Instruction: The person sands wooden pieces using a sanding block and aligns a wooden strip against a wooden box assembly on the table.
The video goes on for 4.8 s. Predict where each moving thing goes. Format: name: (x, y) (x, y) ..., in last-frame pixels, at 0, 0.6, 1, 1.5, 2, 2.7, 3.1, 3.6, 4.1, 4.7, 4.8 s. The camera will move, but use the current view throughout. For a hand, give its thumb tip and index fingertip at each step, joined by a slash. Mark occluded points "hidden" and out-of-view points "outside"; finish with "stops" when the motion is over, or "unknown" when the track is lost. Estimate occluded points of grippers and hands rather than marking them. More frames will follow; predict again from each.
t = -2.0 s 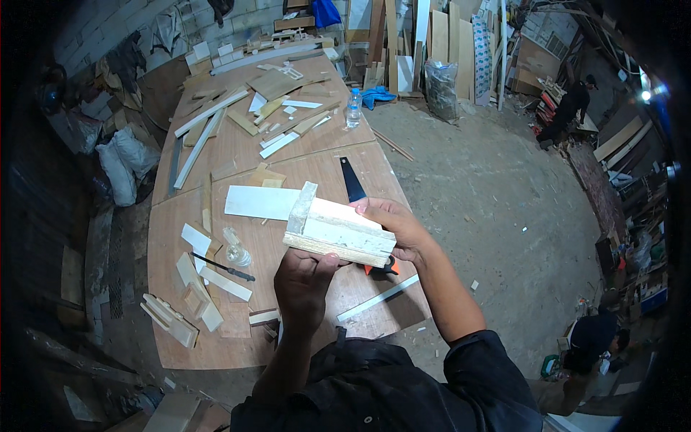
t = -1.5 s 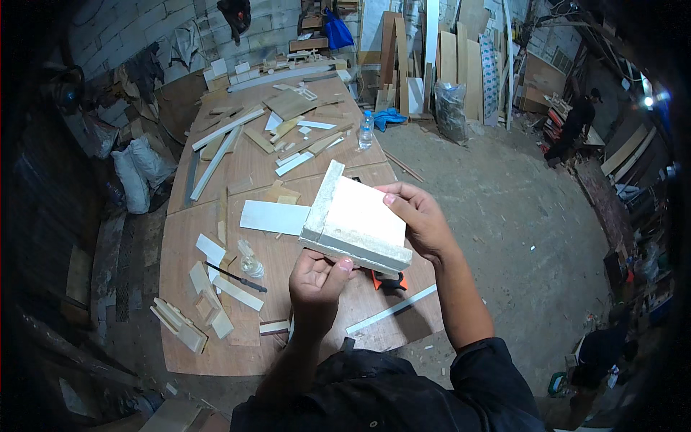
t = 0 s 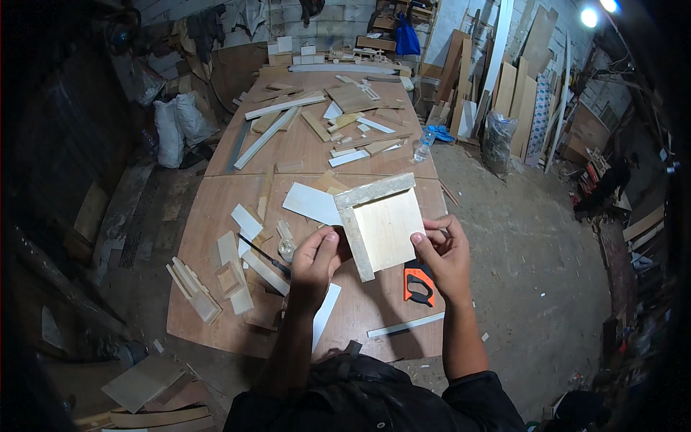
small wooden box assembly: (380, 226) (343, 220) (339, 236) (337, 260) stops
long narrow white wooden strip: (410, 324) (410, 324) (410, 324) (410, 324) (410, 324) (416, 319) (412, 323) (403, 307) (428, 290) (429, 276) (419, 280)
left hand: (334, 237)/(345, 227) (314, 232)/(323, 229) (285, 242)/(292, 241) (279, 301)/(282, 304) (281, 295)/(285, 297) (299, 307)/(304, 306) (306, 307)/(311, 304) (336, 308)/(339, 303) (353, 292)/(360, 291) (389, 280)/(388, 268) (370, 284)/(377, 273)
right hand: (412, 239)/(420, 228) (381, 238)/(391, 225) (360, 244)/(365, 242) (351, 266)/(355, 265) (352, 264)/(356, 262) (412, 325)/(409, 317) (411, 332)/(408, 321) (403, 315)/(399, 303) (419, 299)/(416, 287) (423, 305)/(423, 285) (413, 311)/(412, 288)

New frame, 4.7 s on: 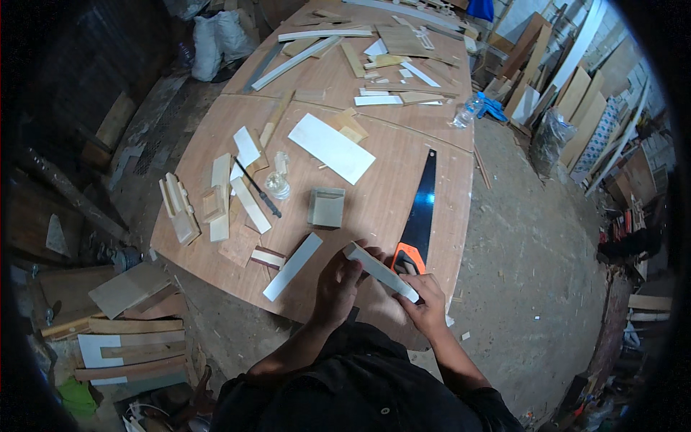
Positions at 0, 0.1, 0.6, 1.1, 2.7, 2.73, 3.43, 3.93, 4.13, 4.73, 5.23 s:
long narrow white wooden strip: (395, 282) (379, 283) (162, 356) (166, 315) hidden hidden hidden hidden (251, 388) (170, 364) (144, 373)
sanding block with dark red sandpaper: (268, 258) (268, 258) (268, 258) (265, 254) (164, 355) (164, 349) (252, 406) (279, 401) (268, 348) (128, 324) (110, 345)
left hand: (355, 260)/(363, 243) (327, 258)/(346, 245) (135, 352)/(154, 335) (174, 312)/(192, 306) (224, 326)/(231, 304) (234, 325)/(239, 305) (251, 343)/(278, 334) (258, 354)/(281, 366) (242, 357)/(267, 375) (172, 329)/(199, 359) (143, 327)/(167, 350)
right hand: (396, 297)/(403, 276) (380, 300)/(387, 274) (303, 268)/(299, 255) (276, 263)/(270, 244) (214, 373)/(190, 328) (215, 368)/(191, 324) (293, 388)/(271, 378) (315, 380)/(288, 358) (302, 359)/(277, 324) (170, 346)/(154, 318) (145, 356)/(123, 342)

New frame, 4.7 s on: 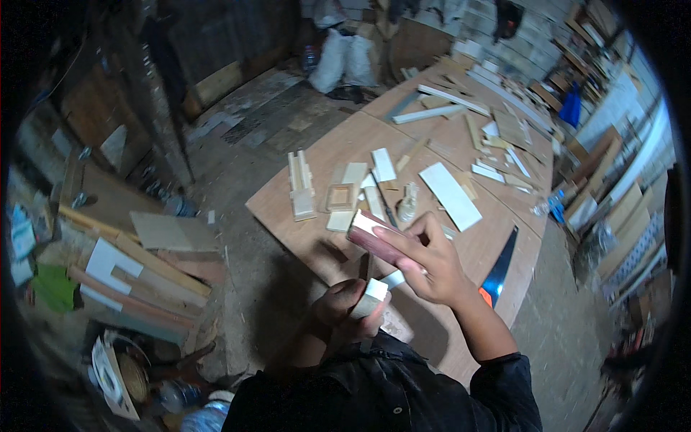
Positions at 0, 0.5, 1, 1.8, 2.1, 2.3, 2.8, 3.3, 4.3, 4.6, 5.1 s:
long narrow white wooden strip: (368, 300) (298, 308) (268, 322) (233, 256) (241, 272) (262, 244) (300, 237) (346, 247) (417, 284) (423, 264) (428, 243)
sanding block with dark red sandpaper: (380, 238) (309, 254) (263, 253) (255, 187) (256, 215) (283, 172) (344, 174) (420, 221) (456, 271) (479, 290) (446, 318)
left hand: (355, 273)/(364, 312) (293, 262)/(313, 296) (263, 242)/(279, 272) (232, 215)/(234, 248) (248, 207)/(250, 238) (266, 202)/(267, 234) (320, 193)/(316, 229) (366, 214)/(353, 254) (448, 254)/(432, 286) (449, 228)/(443, 258) (406, 174)/(424, 202)
right hand: (400, 277)/(381, 248) (322, 287)/(297, 262) (278, 274)/(249, 249) (261, 212)/(249, 190) (263, 226)/(252, 208) (279, 205)/(268, 184) (344, 203)/(331, 176) (427, 251)/(422, 208) (473, 293)/(480, 266) (474, 301)/(483, 288) (445, 331)/(454, 315)

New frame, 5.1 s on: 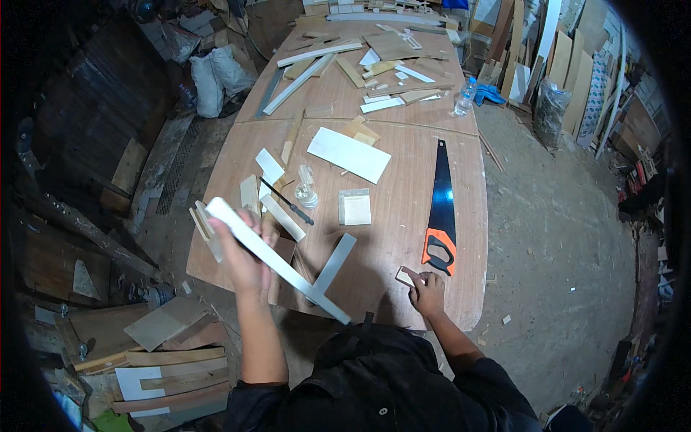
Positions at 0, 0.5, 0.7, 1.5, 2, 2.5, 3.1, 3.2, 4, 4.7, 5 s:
long narrow white wooden strip: (276, 262) (372, 260) (393, 248) (411, 231) (410, 229) (406, 231) (402, 229) stops
left hand: (207, 219)/(248, 226) (289, 239)/(314, 232) (322, 228)/(331, 225) (340, 238)/(341, 238) (352, 260)/(340, 251) (343, 238)/(335, 234) stops
right hand: (413, 290)/(413, 272) (394, 282)/(391, 259) (416, 263)/(411, 246) (436, 235)/(429, 225) (432, 231)/(425, 221) (429, 231)/(421, 222) (431, 236)/(420, 224) (431, 236)/(420, 224) (431, 233)/(420, 221) stops

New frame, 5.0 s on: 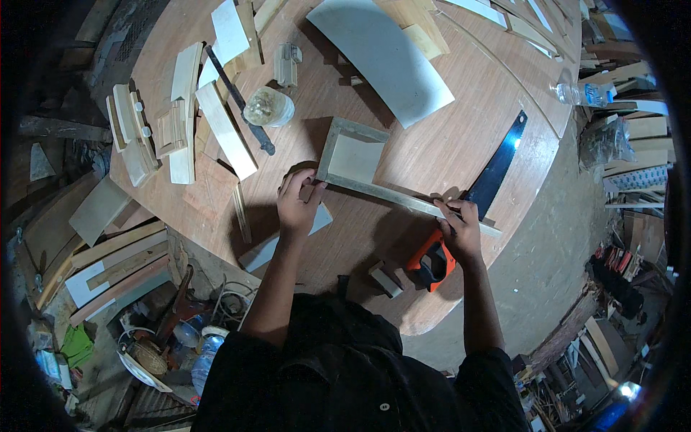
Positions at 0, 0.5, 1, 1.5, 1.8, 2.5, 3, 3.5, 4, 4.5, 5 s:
long narrow white wooden strip: (412, 203) (413, 204) (404, 256) outside outside hidden hidden outside outside outside outside
sanding block with dark red sandpaper: (385, 280) (385, 280) (385, 280) (378, 266) (383, 262) hidden outside outside outside outside outside
left hand: (322, 184)/(312, 170) (319, 185)/(312, 170) (362, 273)/(365, 227) outside outside outside outside outside outside outside outside
right hand: (443, 223)/(438, 203) (444, 224)/(439, 203) (448, 281)/(450, 266) (368, 266)/(378, 245) (377, 265)/(388, 247) unknown

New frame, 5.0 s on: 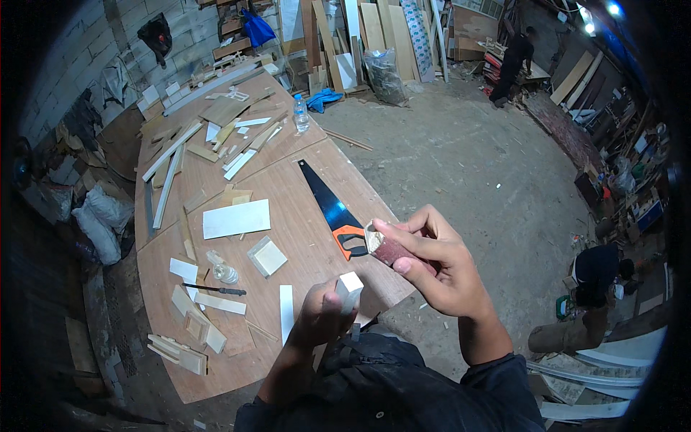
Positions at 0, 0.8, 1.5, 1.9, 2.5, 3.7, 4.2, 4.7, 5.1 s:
long narrow white wooden strip: (349, 294) (338, 295) (328, 297) (303, 307) (317, 293) (323, 338) (313, 313) (330, 303) (344, 317)
sanding block with dark red sandpaper: (394, 249) (326, 280) (366, 242) (364, 252) (344, 243) (321, 315) (318, 277) (353, 277) (348, 281)
left hand: (347, 299)/(355, 292) (336, 290)/(357, 288) (310, 293)/(336, 303) (283, 286)/(319, 295) (308, 268)/(339, 276) (329, 320)/(344, 327) (318, 297)/(335, 311) (335, 301)/(345, 316) (343, 311)/(350, 333)
right hand: (396, 268)/(382, 227) (334, 300)/(312, 267) (390, 214)/(372, 193) (383, 242)/(385, 196) (352, 261)/(355, 187) (352, 322)/(327, 272) (349, 297)/(326, 247) (368, 299)/(349, 250) (366, 309)/(349, 259)

